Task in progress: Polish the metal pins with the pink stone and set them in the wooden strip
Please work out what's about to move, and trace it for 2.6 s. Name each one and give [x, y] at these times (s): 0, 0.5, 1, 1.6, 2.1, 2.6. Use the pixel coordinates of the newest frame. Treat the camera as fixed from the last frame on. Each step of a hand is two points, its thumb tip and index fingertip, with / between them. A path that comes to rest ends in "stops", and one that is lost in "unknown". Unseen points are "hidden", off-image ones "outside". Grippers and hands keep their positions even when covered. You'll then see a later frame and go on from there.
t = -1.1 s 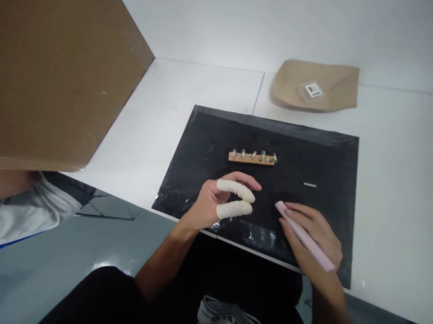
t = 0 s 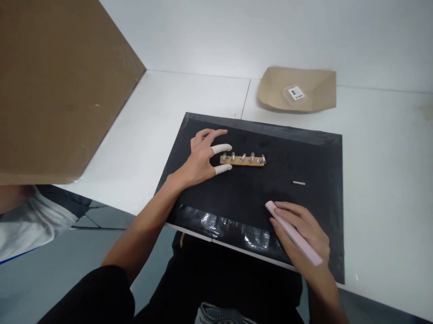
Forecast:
small metal pin with silvery tip: [233, 156] [233, 156] [234, 156] [237, 157] [241, 187] [245, 193]
left hand: [229, 167]/[231, 151] [233, 165]/[232, 158] [233, 160]/[232, 159] [233, 157]/[233, 159] [239, 185]/[238, 187] [242, 196]/[246, 194]

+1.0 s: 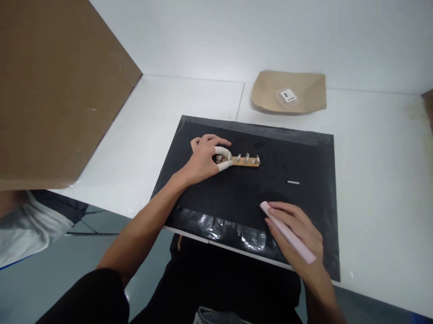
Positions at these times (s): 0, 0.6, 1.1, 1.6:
small metal pin with silvery tip: [229, 157] [233, 159] [236, 188] [241, 194]
left hand: [230, 162]/[228, 161] [229, 158]/[229, 161] [235, 186]/[234, 188] [239, 197]/[242, 194]

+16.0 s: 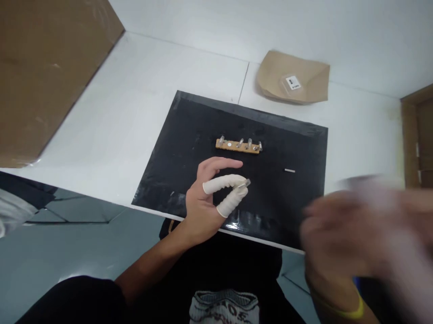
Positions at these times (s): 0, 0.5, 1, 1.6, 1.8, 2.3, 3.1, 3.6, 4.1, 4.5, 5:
pink stick-shaped polishing tool: hidden hidden [321, 242] [257, 213] [257, 212] [254, 212] [250, 213] stops
small metal pin with silvery tip: [247, 183] [252, 186] [248, 180] [232, 140] [235, 141] [236, 142] [235, 141] [234, 142] stops
left hand: [244, 187]/[247, 185] [246, 189]/[250, 188] [242, 182]/[245, 181] [228, 146]/[229, 145] [230, 146]/[230, 145] [231, 146]/[233, 144] [229, 145]/[230, 143] [229, 145]/[231, 140] stops

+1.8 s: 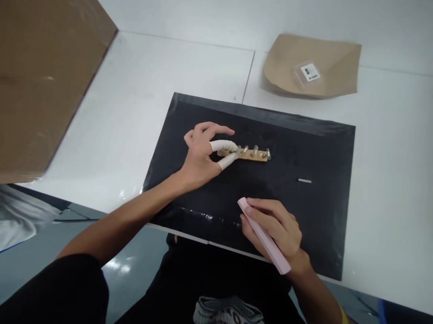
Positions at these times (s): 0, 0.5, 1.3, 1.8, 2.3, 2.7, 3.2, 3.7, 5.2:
pink stick-shaped polishing tool: [264, 236] [259, 235] [256, 234] [255, 232] [254, 232] [254, 232] [254, 231] [254, 230] [279, 204]
left hand: [234, 152]/[234, 152] [235, 153]/[237, 151] [232, 152]/[234, 149] [232, 152]/[235, 146] [233, 151]/[235, 144] [234, 153]/[236, 143] [234, 153]/[237, 143] [230, 153]/[232, 124] [230, 164]/[223, 118]
right hand: [246, 211]/[245, 211] [244, 212]/[241, 211] [240, 214]/[237, 212] [239, 214]/[237, 210] [239, 215]/[236, 211] [239, 215]/[236, 211] [240, 216]/[236, 212] [239, 214]/[235, 209] [262, 213]/[258, 205]

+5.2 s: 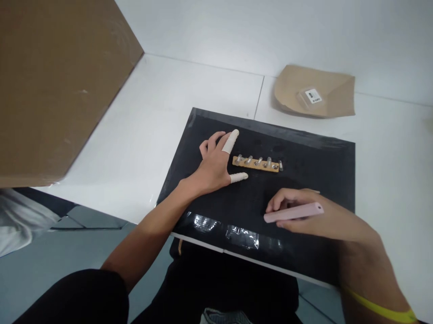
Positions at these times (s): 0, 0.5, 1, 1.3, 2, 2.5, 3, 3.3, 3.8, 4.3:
pink stick-shaped polishing tool: [294, 212] [287, 229] [271, 220] [266, 218] [261, 227] [263, 235] [261, 232] [260, 231] [257, 231] [276, 220]
small metal pin with silvery tip: [260, 161] [260, 161] [260, 161] [260, 161] [260, 161] [260, 161] [260, 161] [257, 160] [262, 163] [245, 166]
left hand: [242, 173]/[238, 131] [250, 178]/[249, 134] [249, 175]/[249, 139] [246, 169]/[245, 137] [243, 171]/[246, 141] [246, 174]/[245, 142] [253, 171]/[254, 155] [253, 163]/[251, 159] [257, 160]/[256, 161] [240, 168]/[241, 167]
right hand: [277, 221]/[273, 213] [290, 260]/[278, 233] [271, 238]/[252, 207] [270, 237]/[251, 209] [271, 244]/[252, 225] [276, 258]/[256, 236] [272, 250]/[256, 234] [272, 248]/[255, 234] [270, 249]/[252, 232] [273, 241]/[261, 228]

